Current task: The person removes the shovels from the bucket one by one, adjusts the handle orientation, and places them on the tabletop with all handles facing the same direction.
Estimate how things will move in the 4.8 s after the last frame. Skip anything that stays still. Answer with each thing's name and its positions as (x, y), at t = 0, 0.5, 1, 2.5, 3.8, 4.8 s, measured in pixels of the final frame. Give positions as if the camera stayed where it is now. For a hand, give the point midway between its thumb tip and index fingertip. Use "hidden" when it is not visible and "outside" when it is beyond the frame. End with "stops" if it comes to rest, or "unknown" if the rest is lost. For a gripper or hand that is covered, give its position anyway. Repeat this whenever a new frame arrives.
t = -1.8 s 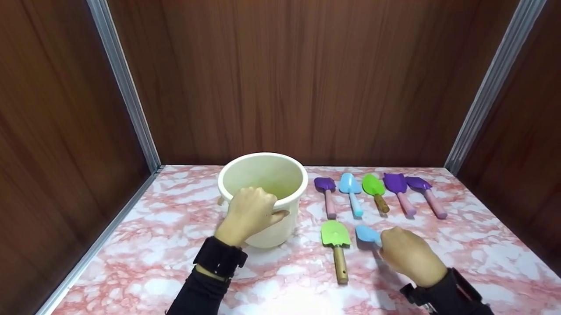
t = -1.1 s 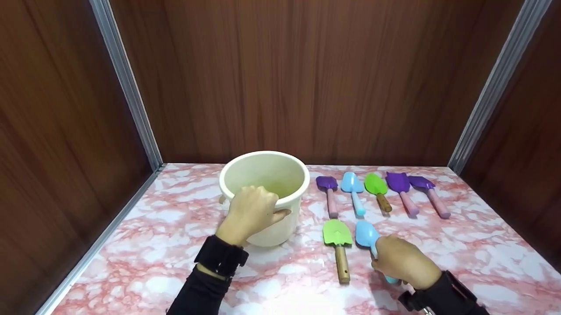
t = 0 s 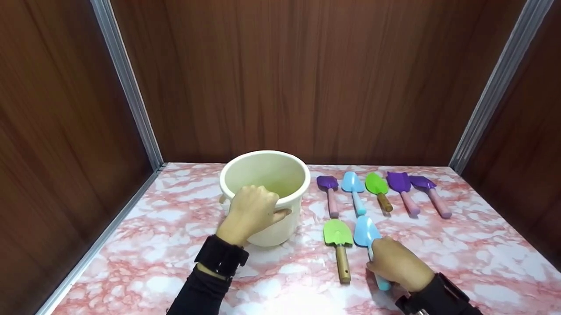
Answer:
light blue pointed shovel: (371, 246) (370, 244) (370, 245) (368, 231) stops
right hand: (377, 264) (376, 261) (376, 260) (374, 239) (261, 189) (260, 182)

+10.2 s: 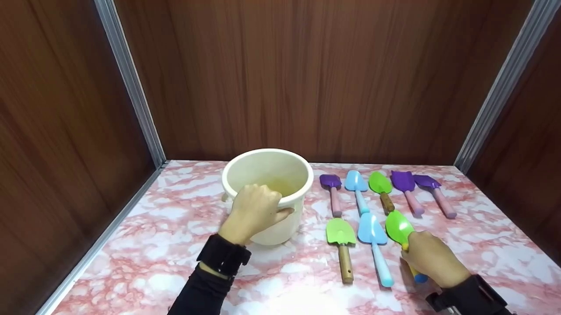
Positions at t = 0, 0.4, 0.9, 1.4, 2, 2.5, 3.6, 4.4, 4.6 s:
green shovel with yellow handle: (405, 244) (405, 244) (407, 244) (402, 231) stops
right hand: (411, 250) (412, 250) (411, 249) (404, 215) (290, 173) (282, 198) (277, 185) unknown

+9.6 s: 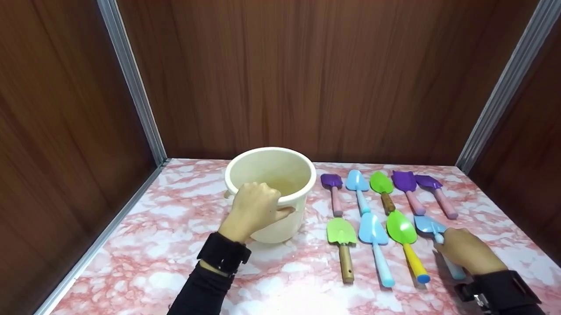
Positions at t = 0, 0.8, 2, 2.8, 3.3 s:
right hand: (445, 245) (423, 199) (280, 199) (289, 189) (291, 187)

